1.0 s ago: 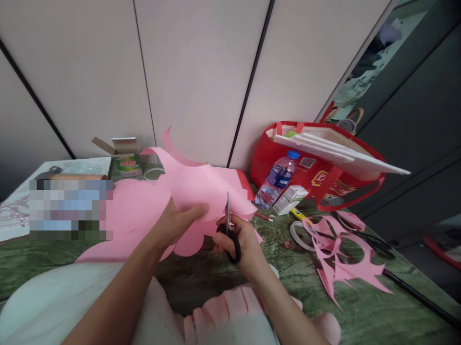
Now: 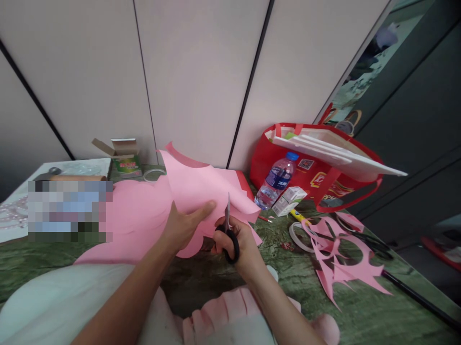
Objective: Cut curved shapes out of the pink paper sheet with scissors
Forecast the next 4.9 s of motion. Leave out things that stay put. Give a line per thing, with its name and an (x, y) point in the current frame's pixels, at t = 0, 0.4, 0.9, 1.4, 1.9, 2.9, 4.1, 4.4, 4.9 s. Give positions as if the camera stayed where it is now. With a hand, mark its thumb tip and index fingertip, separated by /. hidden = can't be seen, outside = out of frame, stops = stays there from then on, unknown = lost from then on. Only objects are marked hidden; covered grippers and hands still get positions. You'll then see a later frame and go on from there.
pink paper sheet: (201, 192) (204, 193) (205, 193) (205, 193) (206, 193) (206, 194) (227, 195) (224, 196) (220, 197)
right hand: (209, 233)/(213, 228) (212, 228)/(211, 229) (212, 230)/(216, 231) (209, 233)/(218, 232) (208, 234)/(219, 232) (208, 234)/(219, 232) (213, 225)/(220, 226) stops

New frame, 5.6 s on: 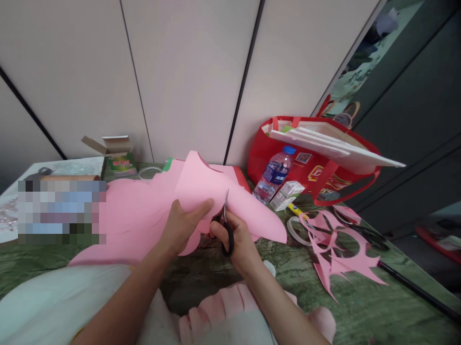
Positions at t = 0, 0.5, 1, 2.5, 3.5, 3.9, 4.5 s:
pink paper sheet: (218, 194) (219, 192) (220, 192) (219, 187) (227, 191) (234, 192) (234, 193)
left hand: (211, 203)/(204, 197) (213, 201)/(212, 199) (213, 200)/(210, 200) (212, 196)/(212, 199) (220, 204)/(218, 200) (221, 204)/(220, 208) (221, 205)/(219, 201)

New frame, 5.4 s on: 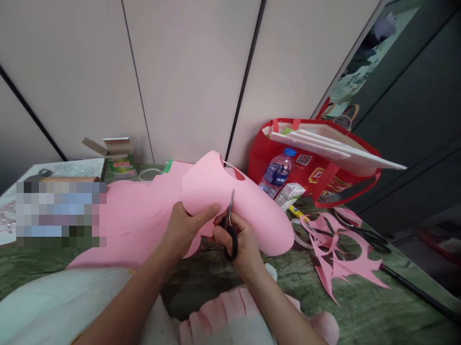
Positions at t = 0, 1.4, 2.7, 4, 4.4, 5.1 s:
pink paper sheet: (235, 196) (241, 200) (249, 204) (250, 205) (251, 204) (255, 206)
left hand: (220, 206)/(218, 202) (216, 203)/(215, 205) (220, 207)/(219, 203) (219, 208)/(218, 205) (217, 208)/(212, 215) (216, 205)/(214, 200)

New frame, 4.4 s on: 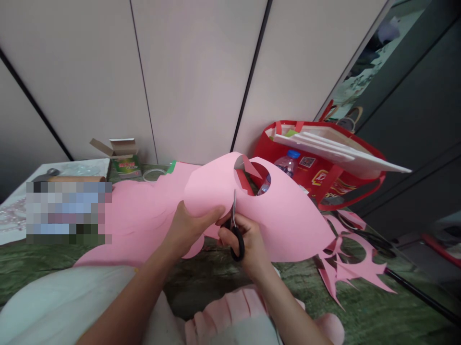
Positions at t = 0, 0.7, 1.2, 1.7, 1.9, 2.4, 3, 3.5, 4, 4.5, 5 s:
pink paper sheet: (256, 205) (259, 207) (263, 210) (273, 221) (273, 223) (273, 222) (272, 222) (271, 221) (273, 220) (277, 225) (278, 223)
left hand: (222, 208)/(217, 215) (221, 205)/(219, 200) (219, 203)/(213, 212) (226, 210)/(217, 224) (227, 210)/(218, 225) (227, 211)/(217, 231) (224, 210)/(214, 228) (223, 209)/(213, 228) (220, 205)/(210, 227) (226, 209)/(216, 234) (228, 210)/(217, 235)
right hand: (214, 233)/(220, 229) (214, 230)/(219, 230) (213, 233)/(217, 230) (222, 235)/(232, 233) (224, 234)/(234, 232) (223, 232)/(230, 231) (223, 231)/(227, 230) (224, 229)/(227, 232) (223, 229)/(226, 233) (219, 236)/(228, 230) (219, 238)/(232, 232)

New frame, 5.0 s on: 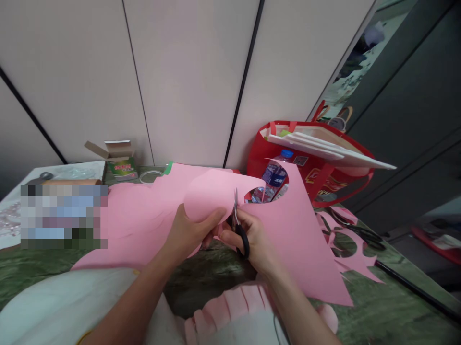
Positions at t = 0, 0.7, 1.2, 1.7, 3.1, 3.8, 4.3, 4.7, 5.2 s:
right hand: (216, 237)/(228, 231) (217, 236)/(228, 232) (217, 232)/(225, 229) (217, 229)/(224, 232) stops

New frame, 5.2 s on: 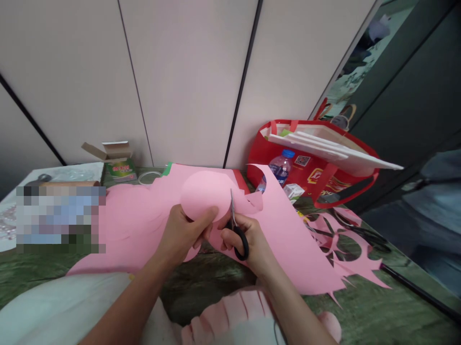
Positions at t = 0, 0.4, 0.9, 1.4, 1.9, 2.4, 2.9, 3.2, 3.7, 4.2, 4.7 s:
pink paper sheet: (268, 223) (266, 223) (259, 219) (228, 213) (225, 211) (219, 206) (219, 206) (217, 205) (213, 198) (212, 195) (212, 195)

